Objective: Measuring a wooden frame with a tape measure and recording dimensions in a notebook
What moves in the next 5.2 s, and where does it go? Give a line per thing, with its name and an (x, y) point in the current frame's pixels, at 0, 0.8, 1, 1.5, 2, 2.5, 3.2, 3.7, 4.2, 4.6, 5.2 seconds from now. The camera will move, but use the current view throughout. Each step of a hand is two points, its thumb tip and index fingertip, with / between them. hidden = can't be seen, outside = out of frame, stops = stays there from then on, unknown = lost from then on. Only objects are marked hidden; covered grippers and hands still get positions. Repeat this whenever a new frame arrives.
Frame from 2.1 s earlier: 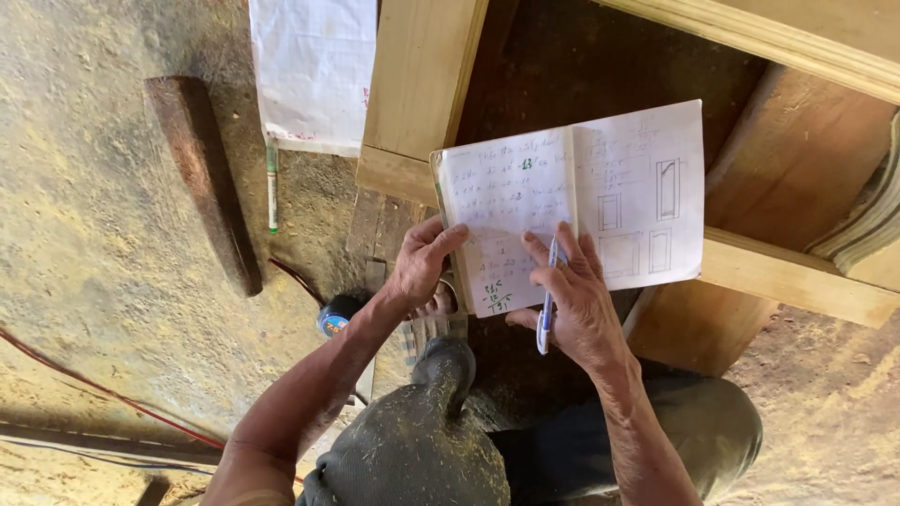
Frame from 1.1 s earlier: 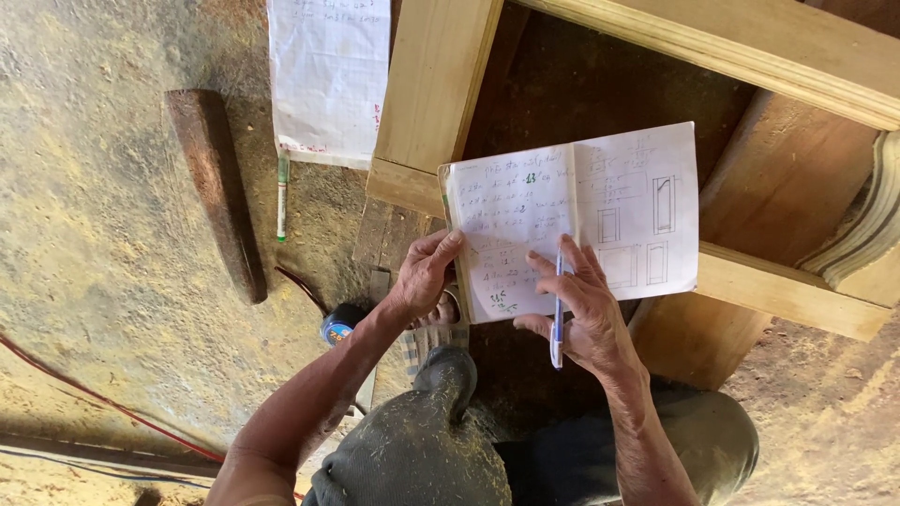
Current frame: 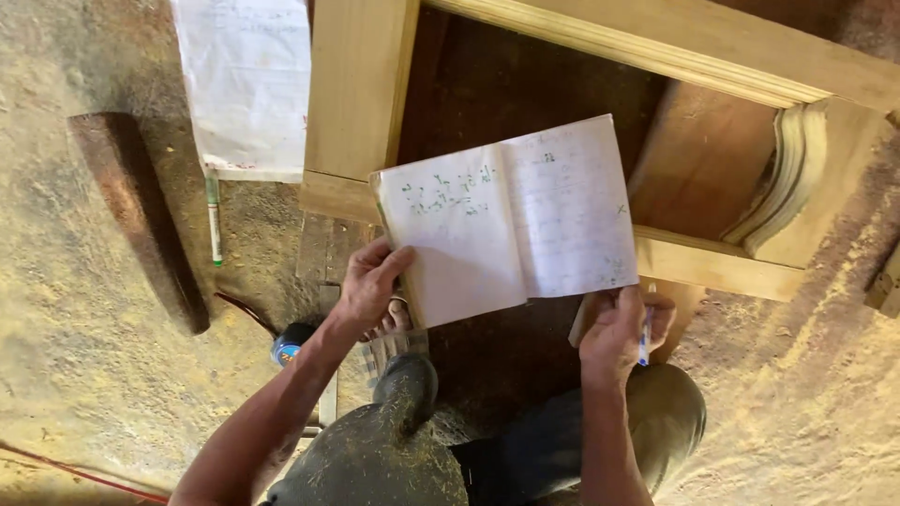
handwritten paper notebook: (508, 221) (453, 217) stops
blue and white ballpoint pen: (647, 325) (485, 294) (481, 288) (522, 291) (533, 291) (532, 282) (528, 273) (529, 273) (516, 278) (477, 285) (477, 287)
left hand: (413, 246)/(413, 247) (361, 232)/(363, 229) (354, 235)/(355, 232) (351, 234)/(354, 230) (350, 235)/(352, 231) (350, 236)/(352, 230) (350, 237)/(353, 232) (370, 228)/(364, 231) stops
right hand: (628, 293)/(638, 308) (452, 270)/(470, 277) (446, 270)/(466, 274) (493, 271)/(513, 280) (507, 266)/(526, 279) (508, 257)/(526, 270) (502, 251)/(521, 264) (501, 253)/(519, 264) (491, 255)/(511, 266) (460, 262)/(472, 270) (453, 269)/(472, 275)

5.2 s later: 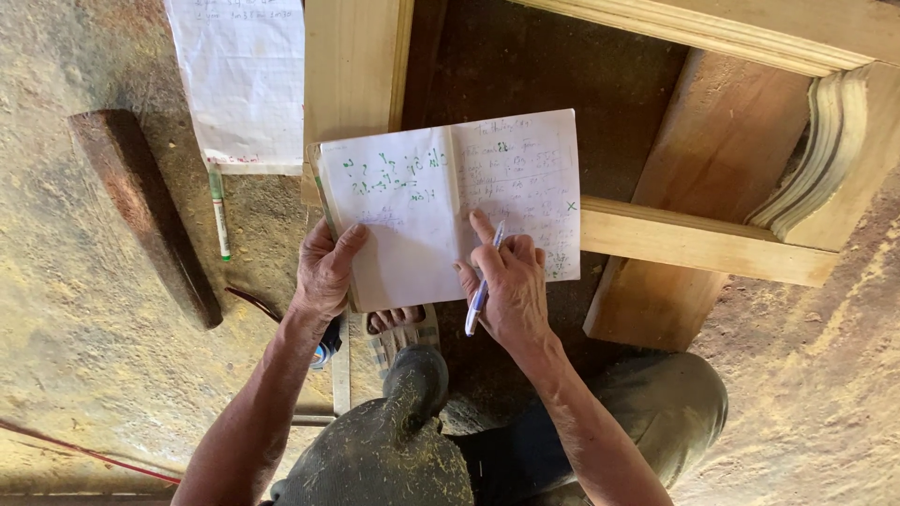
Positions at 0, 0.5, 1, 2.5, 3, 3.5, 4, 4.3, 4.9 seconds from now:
blue and white ballpoint pen: (484, 280) (518, 273) (527, 276) (542, 272) (582, 268) (585, 285) (587, 310) stops
right hand: (458, 262)/(478, 267) (491, 251)/(511, 260) (501, 251)/(521, 263) (518, 244)/(538, 254) (553, 243)/(579, 225) (553, 261)/(592, 231) (552, 286)/(580, 298) stops

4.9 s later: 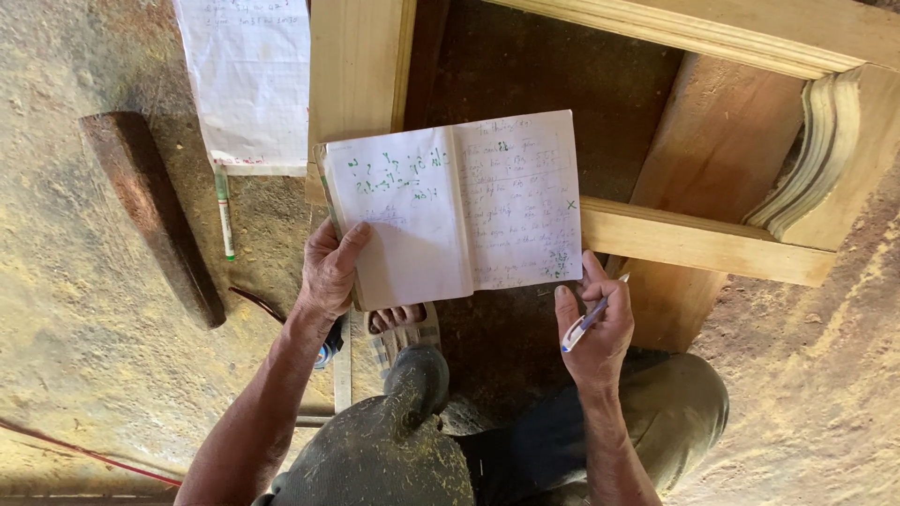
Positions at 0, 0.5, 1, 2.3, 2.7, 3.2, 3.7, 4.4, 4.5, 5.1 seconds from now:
handwritten paper notebook: (453, 209) (452, 208) (452, 208) (459, 210) (464, 210) (479, 211) (483, 212) (483, 212) (483, 212) (489, 207)
blue and white ballpoint pen: (593, 313) (582, 299) (586, 297) (607, 308) (603, 309) (616, 318) (621, 317) (623, 318) (623, 317) (633, 314)
left hand: (370, 221)/(368, 219) (369, 221)/(367, 219) (369, 222)/(367, 220) (373, 221)/(373, 222) (377, 222)/(377, 223) (389, 227)/(388, 231) (393, 228)/(392, 229) (404, 233)/(397, 228) stops
right hand: (555, 288)/(581, 297) (549, 287)/(578, 270) (552, 283)/(578, 288) (577, 266)/(598, 298) (574, 268)/(598, 297) (595, 271)/(611, 307) (602, 272)/(615, 310) (603, 273)/(613, 310) (602, 273)/(614, 310) (614, 269)/(628, 307)

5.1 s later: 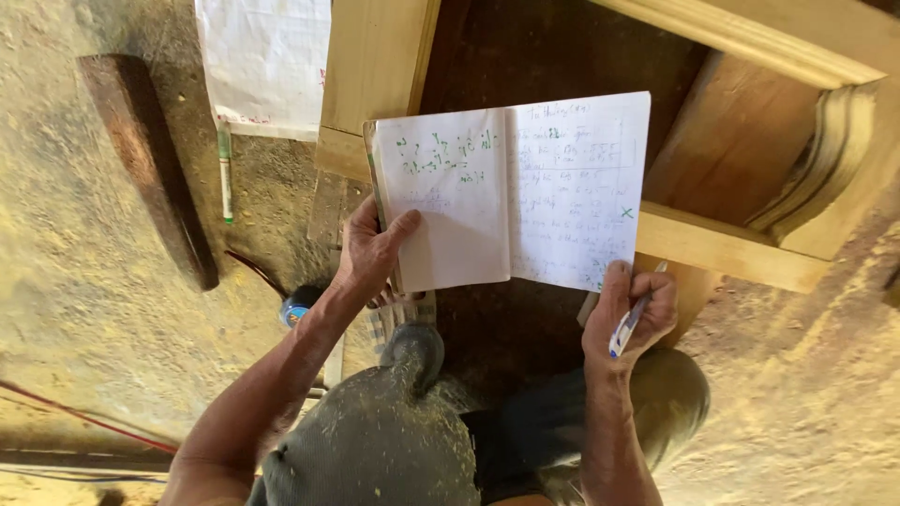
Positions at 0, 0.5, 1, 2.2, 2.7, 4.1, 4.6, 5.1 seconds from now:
handwritten paper notebook: (506, 194) (512, 196) (515, 194) (506, 200) (507, 198) (448, 212) (482, 214) (508, 212)
blue and white ballpoint pen: (637, 311) (642, 314) (649, 316) (460, 318) (484, 319) (472, 325) (512, 321) (541, 213)
left hand: (423, 211)/(411, 204) (415, 216)/(374, 195) (413, 222)/(405, 208) (402, 213)/(418, 213) (410, 218)/(415, 227) (404, 219)/(415, 234) (447, 223)/(449, 230) (470, 235)/(455, 194)
right hand: (622, 265)/(633, 303) (627, 269)/(637, 301) (632, 269)/(640, 303) (438, 273)/(452, 310) (458, 281)/(476, 305) (448, 286)/(462, 321) (485, 283)/(486, 295) (504, 189)/(514, 190)

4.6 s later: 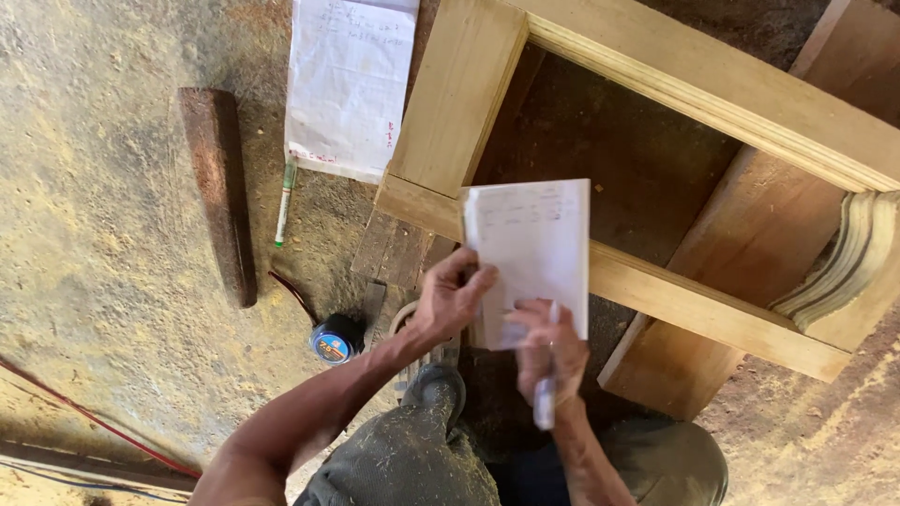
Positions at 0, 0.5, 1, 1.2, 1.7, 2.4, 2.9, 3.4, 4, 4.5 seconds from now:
handwritten paper notebook: (527, 263) (550, 264) stops
blue and white ballpoint pen: (548, 368) (583, 268) (576, 278) (573, 287) (568, 283) (575, 283) (572, 285) (575, 286) (578, 283) (582, 291)
left hand: (492, 267)/(493, 274) (512, 281)/(502, 241) (512, 268)/(506, 226) (512, 267)/(513, 225) (511, 267)/(516, 225) (513, 266)/(518, 222) stops
right hand: (526, 328)/(524, 340) (550, 242)/(560, 245) (539, 252)/(546, 258) (541, 257)/(546, 261) (536, 250)/(539, 255) (543, 252)/(546, 256) (542, 254)/(547, 258) (546, 256)/(550, 260) (551, 250)/(554, 256) (556, 257)/(559, 259)

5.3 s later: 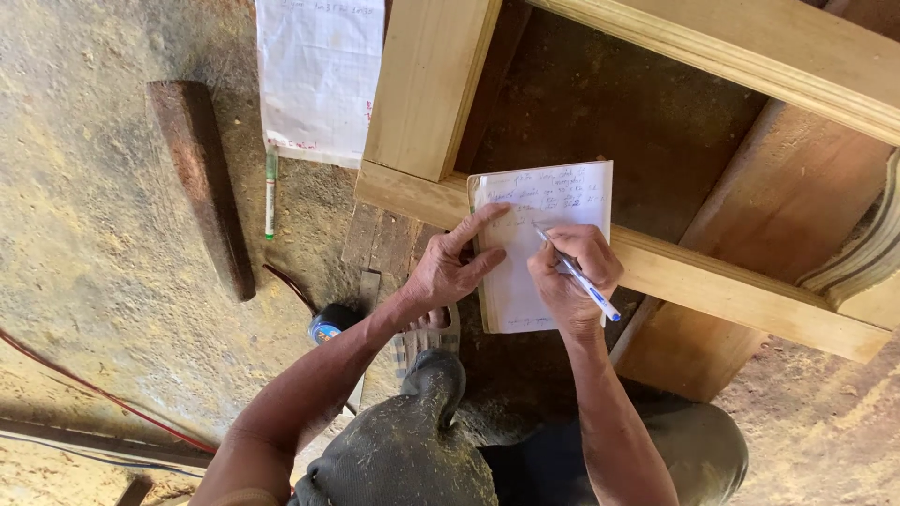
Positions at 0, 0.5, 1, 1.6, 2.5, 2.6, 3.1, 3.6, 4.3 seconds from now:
blue and white ballpoint pen: (577, 274) (578, 276) (577, 278) (580, 276) (579, 275) (578, 275) (587, 275) (603, 272) (584, 284)
left hand: (497, 256)/(499, 208) (501, 254)/(503, 204) (500, 256)/(501, 208) (500, 257)/(501, 208) (501, 255)/(503, 205) (501, 254)/(503, 204) (498, 256)/(499, 207) (511, 249)/(520, 204) (510, 257)/(495, 179)
right hand: (547, 240)/(551, 248) (550, 241)/(553, 248) (552, 244)/(556, 250) (553, 240)/(558, 250) (553, 239)/(556, 248) (551, 240)/(556, 250) (565, 239)/(569, 249) (567, 239)/(571, 243) (548, 254)/(554, 258)

